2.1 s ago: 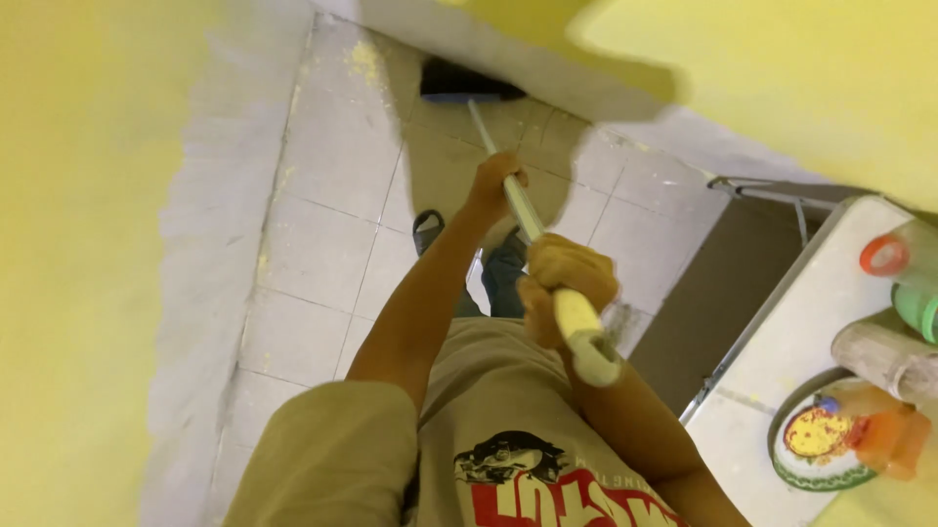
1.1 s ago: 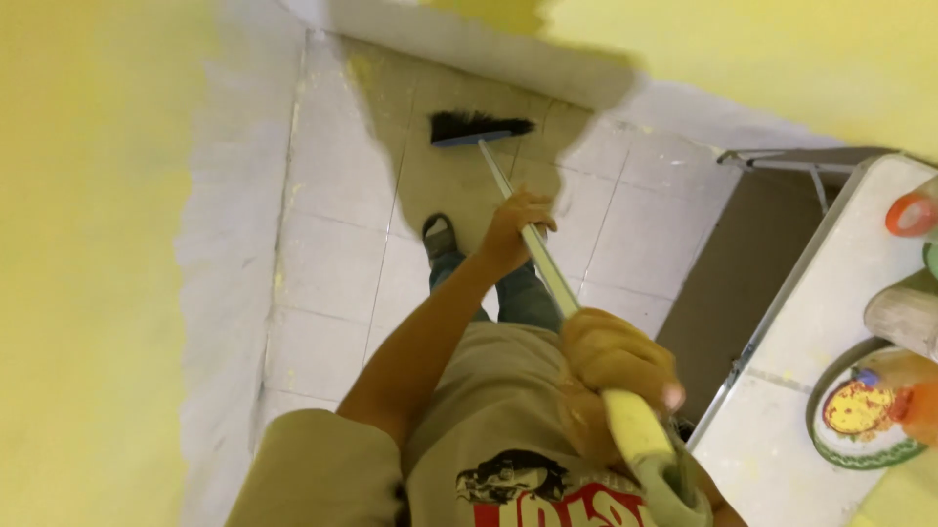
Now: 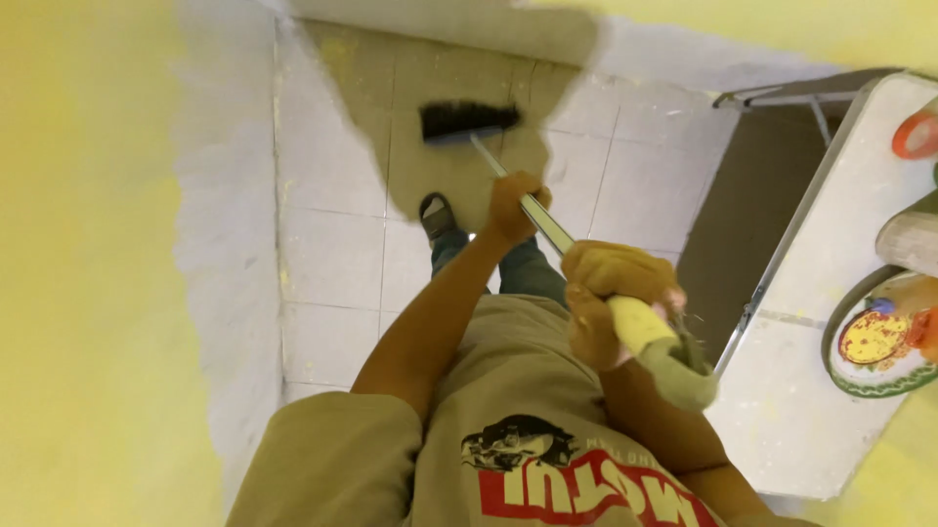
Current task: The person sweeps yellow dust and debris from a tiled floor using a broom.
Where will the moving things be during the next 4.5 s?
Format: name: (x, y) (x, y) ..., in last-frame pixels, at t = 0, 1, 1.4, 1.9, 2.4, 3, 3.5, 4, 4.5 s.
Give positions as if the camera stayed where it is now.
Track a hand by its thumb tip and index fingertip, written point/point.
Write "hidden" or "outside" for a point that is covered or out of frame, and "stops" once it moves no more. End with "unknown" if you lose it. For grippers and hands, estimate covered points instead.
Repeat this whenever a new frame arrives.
broom with black bristles and white handle: (539, 218) (524, 233) (537, 311) (568, 333) (574, 336) (588, 398) (586, 400) (575, 378) (558, 419)
left hand: (548, 200)/(533, 207) (547, 207)/(533, 210) (547, 274)/(532, 280) (567, 287)/(556, 294) (581, 290)/(564, 298) (582, 350)/(568, 351) (570, 361)/(557, 358) (570, 327)/(561, 326) (557, 357)/(543, 356)
right hand: (576, 287)/(592, 302) (540, 369)/(541, 380) (569, 421)/(580, 435) (614, 447)/(624, 459) (643, 506)/(658, 523) outside (633, 526)/outside (606, 496)/(605, 506) outside

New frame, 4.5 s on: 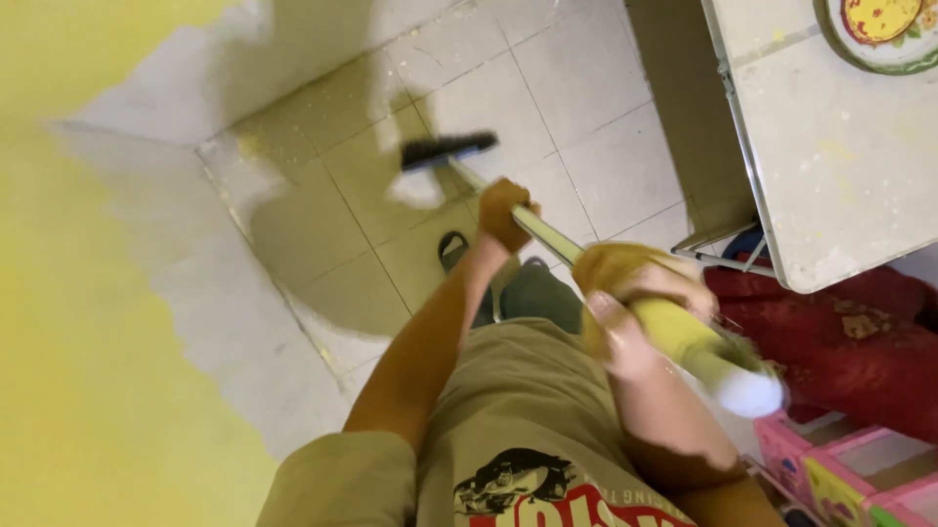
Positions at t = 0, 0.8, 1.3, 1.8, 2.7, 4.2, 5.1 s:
broom with black bristles and white handle: (533, 225) (576, 301) (591, 368) (579, 363) (618, 387) (673, 445) (653, 509)
left hand: (535, 205)/(521, 212) (563, 272)/(551, 278) (584, 327)/(574, 336) (578, 323)/(566, 332) (605, 346)/(593, 354) (646, 385)/(634, 392) (641, 440)/(627, 446)
right hand: (596, 293)/(607, 301) (662, 407)/(679, 417) (683, 481)/(701, 492) (659, 476)/(679, 486) (724, 515)/(746, 518) outside outside

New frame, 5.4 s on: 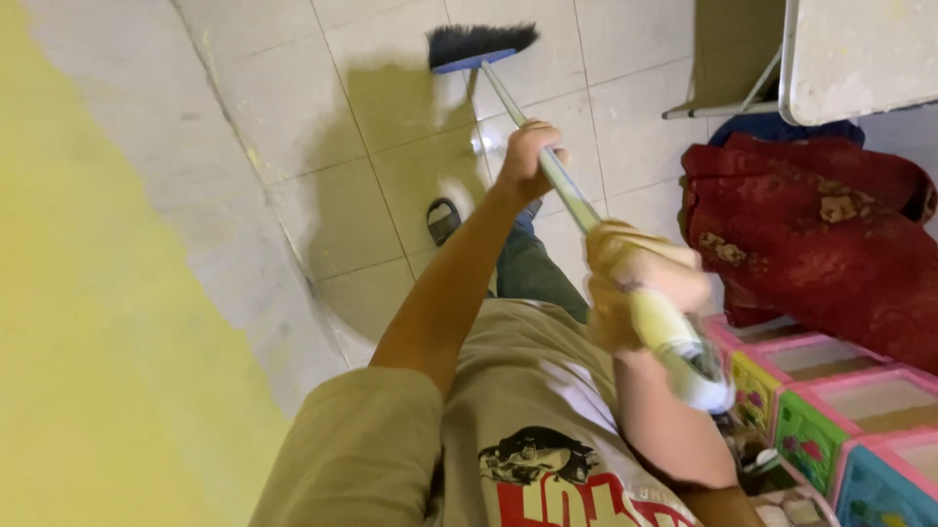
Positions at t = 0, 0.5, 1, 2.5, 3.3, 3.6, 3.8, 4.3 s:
broom with black bristles and white handle: (557, 174) (595, 240) (553, 260) (541, 367) (565, 368) (565, 438) (577, 446) (546, 456)
left hand: (565, 156)/(550, 156) (599, 221)/(588, 219) (563, 238)/(544, 243) (539, 306)/(523, 310) (575, 315)/(560, 314) (570, 383)/(558, 383) (580, 391)/(569, 386) (551, 402)/(545, 401)
right hand: (604, 279)/(620, 302) (735, 370)/(725, 378) (617, 354)/(633, 369) (590, 505)/(601, 515) (584, 522)/outside outside outside outside

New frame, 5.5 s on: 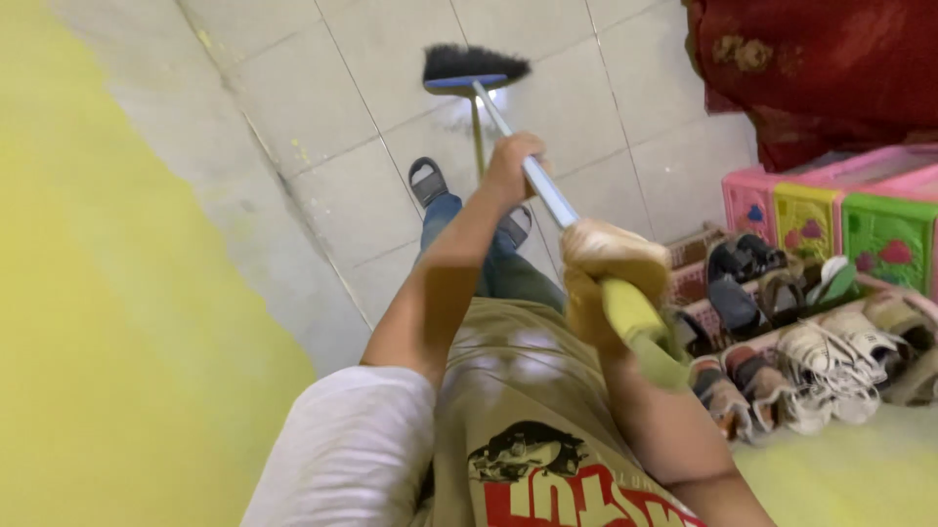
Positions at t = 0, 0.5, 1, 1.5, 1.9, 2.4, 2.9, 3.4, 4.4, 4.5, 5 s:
broom with black bristles and white handle: (541, 181) (535, 266) (496, 268) (493, 243) (496, 324) (516, 301) (561, 386) (571, 439) (530, 470) (515, 443) (525, 452)
left hand: (545, 162)/(537, 159) (548, 244)/(529, 247) (518, 243)/(502, 245) (516, 204)/(504, 208) (525, 292)/(509, 294) (541, 266)/(526, 263) (563, 331)/(552, 324) (574, 384)/(561, 383) (545, 391)/(534, 398) (528, 361)/(518, 368) (540, 389)/(529, 389)
right hand: (586, 291)/(608, 302) (601, 390)/(617, 391) (531, 379)/(549, 387) (512, 389)/(535, 398) (510, 455)/(527, 469) (509, 438)/(534, 446) outside outside outside outside outside

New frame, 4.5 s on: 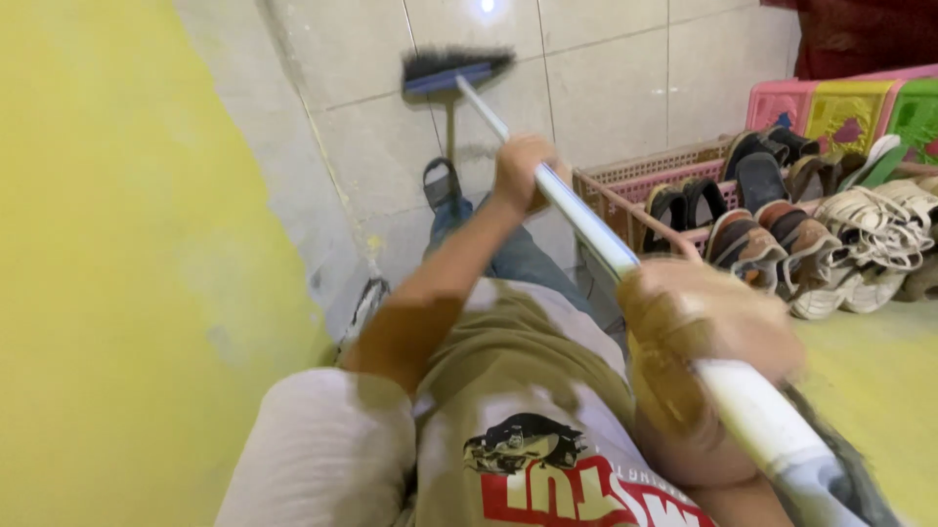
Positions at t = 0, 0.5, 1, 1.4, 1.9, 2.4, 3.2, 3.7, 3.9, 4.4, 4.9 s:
broom with black bristles and white handle: (557, 190) (554, 233) (612, 170) (582, 264) (553, 231) (567, 232) (580, 327) (557, 380) (576, 384) (583, 362) (584, 343)
left hand: (558, 161)/(544, 169) (557, 218)/(544, 217) (610, 165)/(596, 150) (575, 250)/(559, 250) (559, 203)/(543, 203) (561, 192)/(546, 194) (578, 269)/(562, 271) (568, 332)/(555, 332) (586, 335)/(567, 331) (585, 308)/(568, 306) (576, 268)/(564, 271)
right hand: (653, 342)/(670, 371) (644, 345)/(643, 364) (673, 286)/(664, 297) (720, 389)/(702, 403) (619, 347)/(619, 363) (654, 387)/(656, 390) outside outside outside outside outside

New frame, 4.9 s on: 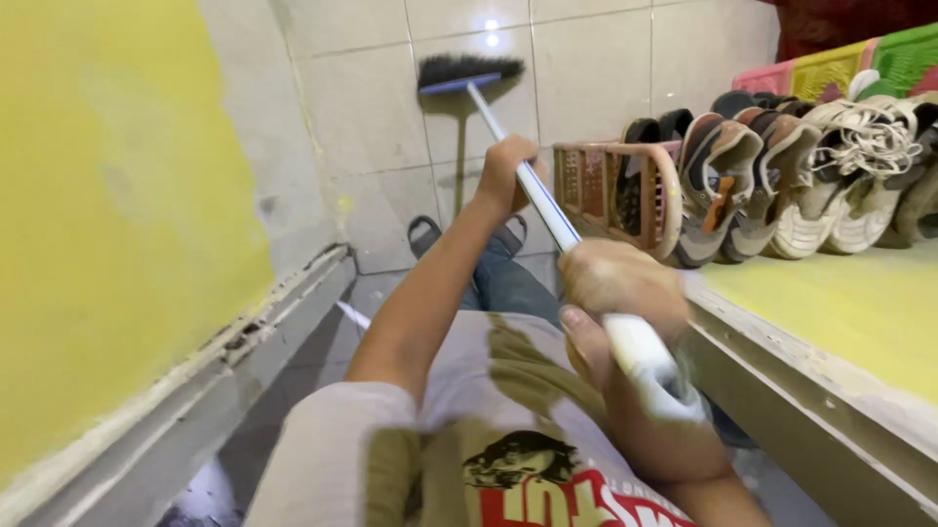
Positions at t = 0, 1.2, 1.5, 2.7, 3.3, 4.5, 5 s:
broom with black bristles and white handle: (535, 190) (518, 313) (543, 363) (529, 384) (513, 405) (502, 517) (540, 520)
left hand: (545, 168)/(532, 170) (540, 279)/(525, 278) (560, 320)/(546, 319) (538, 322)/(525, 325) (532, 342)/(516, 343) (525, 444)/(512, 440) (549, 445)/(538, 443)
right hand: (571, 308)/(591, 317) (514, 451)/(532, 460) outside outside outside outside outside

